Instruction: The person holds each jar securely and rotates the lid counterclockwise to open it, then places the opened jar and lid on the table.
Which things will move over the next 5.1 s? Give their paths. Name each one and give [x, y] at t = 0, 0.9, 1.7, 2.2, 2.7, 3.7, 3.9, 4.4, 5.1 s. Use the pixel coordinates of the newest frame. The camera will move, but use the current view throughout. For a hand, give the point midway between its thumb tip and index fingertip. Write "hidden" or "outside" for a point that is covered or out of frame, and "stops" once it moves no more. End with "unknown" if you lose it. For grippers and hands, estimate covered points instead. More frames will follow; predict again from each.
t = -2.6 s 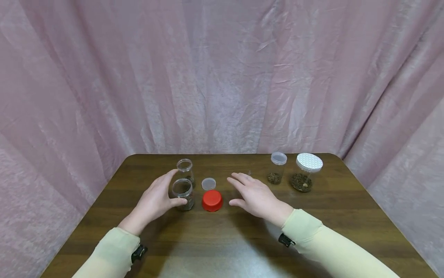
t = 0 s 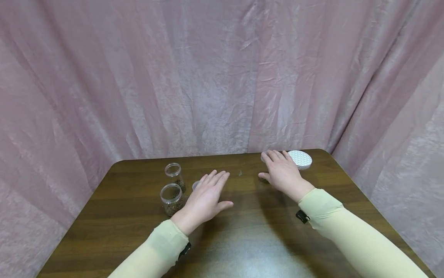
slim clear jar with dried herbs: hidden hidden [248, 186] [241, 191] [235, 194] stops
translucent round screw lid: [266, 157] [261, 161] [246, 170] [239, 175] [234, 180] [237, 180] stops
right hand: [259, 165] [255, 170] [243, 177] [237, 183] [232, 189] [236, 188] stops

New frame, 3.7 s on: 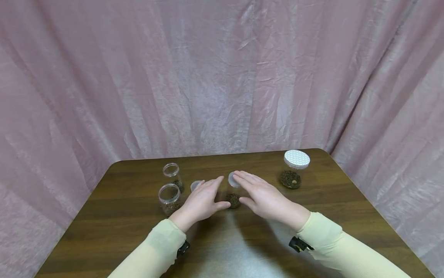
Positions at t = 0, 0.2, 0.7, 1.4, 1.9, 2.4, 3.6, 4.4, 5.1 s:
translucent round screw lid: [235, 179] [237, 179] [239, 180] [236, 182] [234, 185] [236, 189] stops
left hand: [224, 189] [227, 189] [235, 191] [234, 196] [228, 197] [225, 200] [228, 204] stops

